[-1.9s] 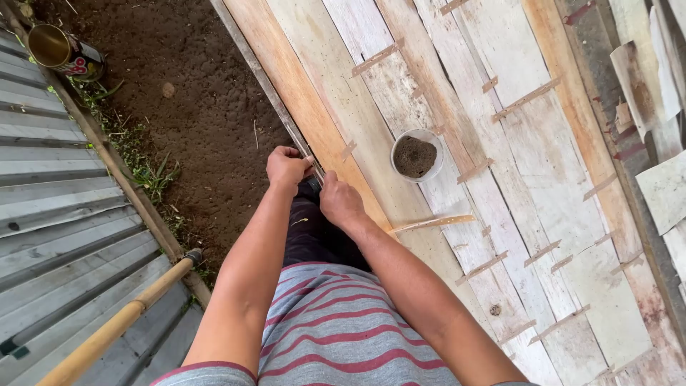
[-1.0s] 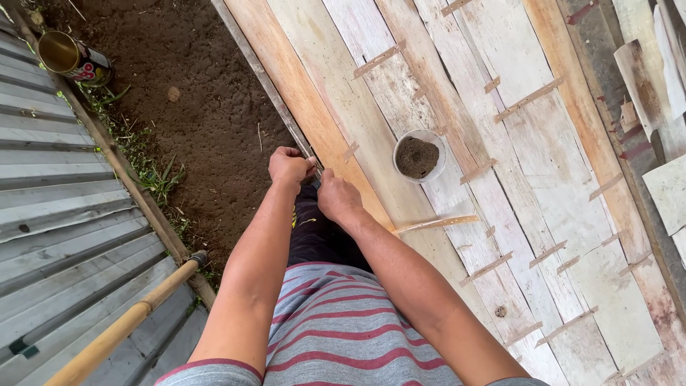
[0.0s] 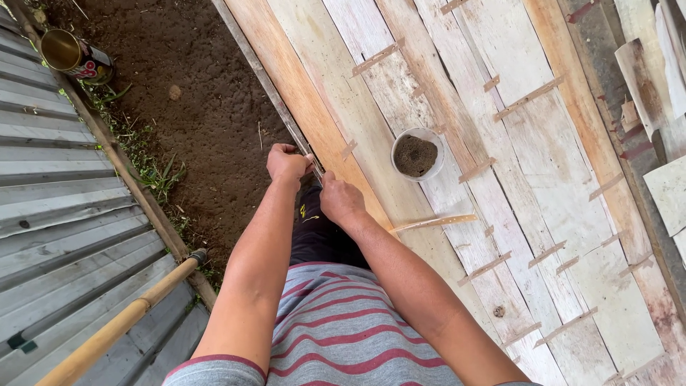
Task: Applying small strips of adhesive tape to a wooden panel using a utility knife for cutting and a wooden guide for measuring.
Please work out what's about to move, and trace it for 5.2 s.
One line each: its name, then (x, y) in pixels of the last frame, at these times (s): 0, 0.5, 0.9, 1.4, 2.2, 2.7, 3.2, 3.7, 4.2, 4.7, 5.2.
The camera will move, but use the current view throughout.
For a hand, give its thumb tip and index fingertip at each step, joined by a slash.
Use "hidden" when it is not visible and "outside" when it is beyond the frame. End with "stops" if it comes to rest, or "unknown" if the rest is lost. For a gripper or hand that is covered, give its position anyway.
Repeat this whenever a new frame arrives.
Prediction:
red utility knife: (322, 175) (323, 177) (323, 179) (324, 180) (326, 185) (327, 189) (330, 192) (333, 198) (342, 212) (346, 220) (390, 222)
thin wood veneer sliver: (314, 162) (314, 163) (316, 166) (317, 167) (317, 168) (318, 171) (320, 172) (321, 174) (323, 181) (316, 176) (366, 171)
left hand: (312, 156)/(293, 152) (312, 157)/(293, 152) (311, 154)/(294, 152) (312, 156)/(297, 156) (312, 155)/(297, 155) (311, 155)/(295, 153) (311, 156)/(294, 153) (310, 155)/(294, 152) (309, 155)/(295, 154) (301, 156)/(297, 159) (351, 131)/(346, 131)
right hand: (327, 188)/(330, 188) (329, 192)/(332, 190) (328, 195)/(332, 192) (330, 194)/(333, 191) (329, 201)/(334, 196) (332, 205)/(337, 201) (334, 209)/(339, 205) (337, 215)/(342, 212) (346, 228)/(349, 225) (350, 233)/(353, 231) (383, 197)/(383, 197)

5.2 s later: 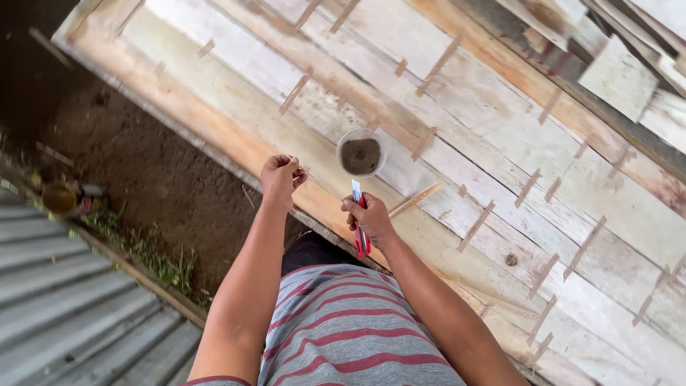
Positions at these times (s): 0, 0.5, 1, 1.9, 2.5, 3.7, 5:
red utility knife: (361, 220) (439, 215) (512, 210) (517, 197) (517, 196) (520, 195) (505, 201)
thin wood veneer sliver: (322, 187) (412, 153) (474, 163) (476, 167) (475, 170) (485, 172) (484, 171)
left hand: (294, 160)/(290, 162) (393, 114)/(389, 115) (438, 142)/(435, 142) (443, 144)/(436, 143) (461, 154)/(462, 141) (479, 168)/(496, 150) (480, 173)/(499, 152)
right hand: (345, 202)/(346, 201) (436, 195)/(436, 196) (512, 191)/(513, 194) (510, 192)/(512, 194) (508, 191)/(512, 195) (509, 193)/(512, 193) (498, 188)/(502, 187)

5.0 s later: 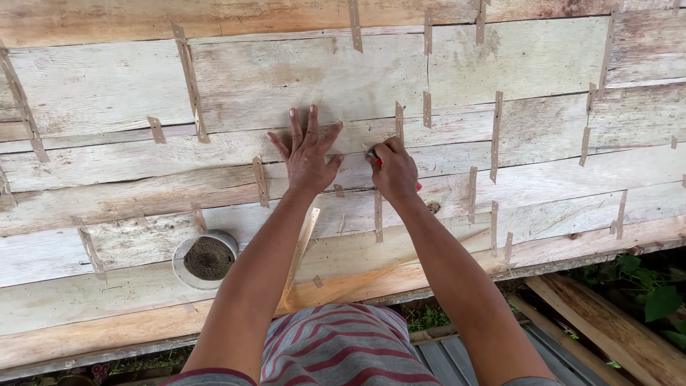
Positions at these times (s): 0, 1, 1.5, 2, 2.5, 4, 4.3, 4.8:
red utility knife: (386, 167) (381, 135) (381, 134) (392, 159) (397, 153) (398, 161) (394, 156) (372, 150)
left hand: (341, 158)/(341, 125) (337, 155)/(323, 110) (335, 153)/(325, 108) (336, 152)/(330, 112) (332, 156)/(329, 156) (343, 192)/(331, 154) stops

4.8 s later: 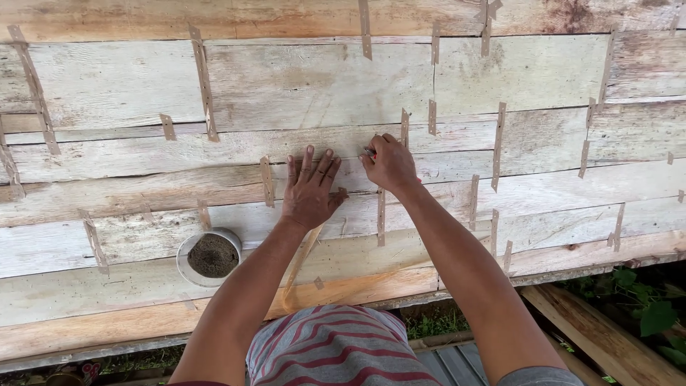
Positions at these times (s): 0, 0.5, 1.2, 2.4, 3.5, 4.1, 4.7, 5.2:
red utility knife: (377, 155) (376, 159) (386, 166) (389, 164) (370, 146) (368, 145) (368, 145) (404, 139)
right hand: (365, 157)/(372, 152) (365, 161)/(368, 154) (362, 163)/(363, 158) (364, 163)/(366, 156) (360, 158)/(366, 150) (356, 155)/(365, 146) (359, 157)/(364, 148) (395, 152)/(401, 141)

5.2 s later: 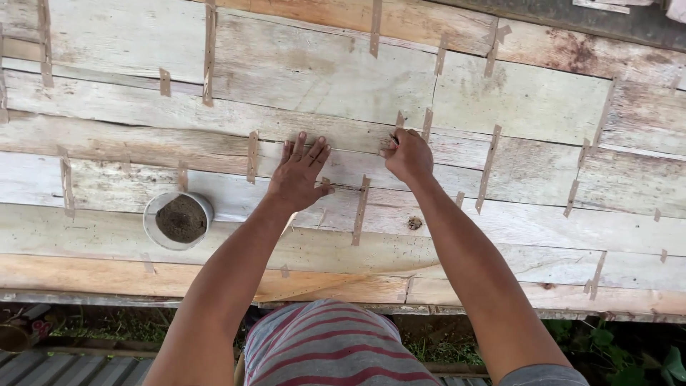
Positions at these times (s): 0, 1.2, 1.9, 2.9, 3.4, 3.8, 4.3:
red utility knife: (397, 142) (390, 152) (379, 150) (384, 152) (377, 153) (384, 156) (398, 157)
right hand: (386, 152)/(394, 143) (365, 155)/(380, 141) (349, 149)/(350, 149) (358, 151)/(357, 149) (350, 152)/(351, 150) (359, 155)/(358, 152) (373, 155)/(372, 154)

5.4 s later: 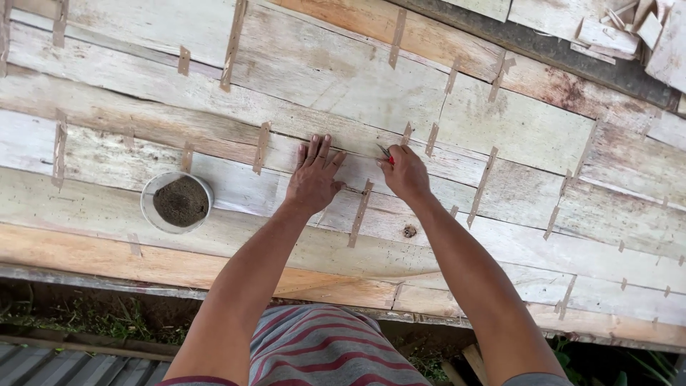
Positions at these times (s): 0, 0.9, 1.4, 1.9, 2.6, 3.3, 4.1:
red utility knife: (391, 160) (378, 160) (379, 157) (379, 154) (381, 164) (373, 145) (406, 155)
left hand: (343, 185)/(344, 152) (333, 153)/(331, 146) (333, 148)/(336, 140) (332, 146)/(334, 138) (331, 150)/(329, 132) (319, 147)/(322, 96) (301, 139)/(302, 90)
right hand: (381, 164)/(389, 160) (371, 161)/(377, 159) (371, 160)/(378, 158) (368, 157)/(372, 156) (365, 154)/(372, 161) (346, 148)/(365, 157) (389, 163)/(399, 170)

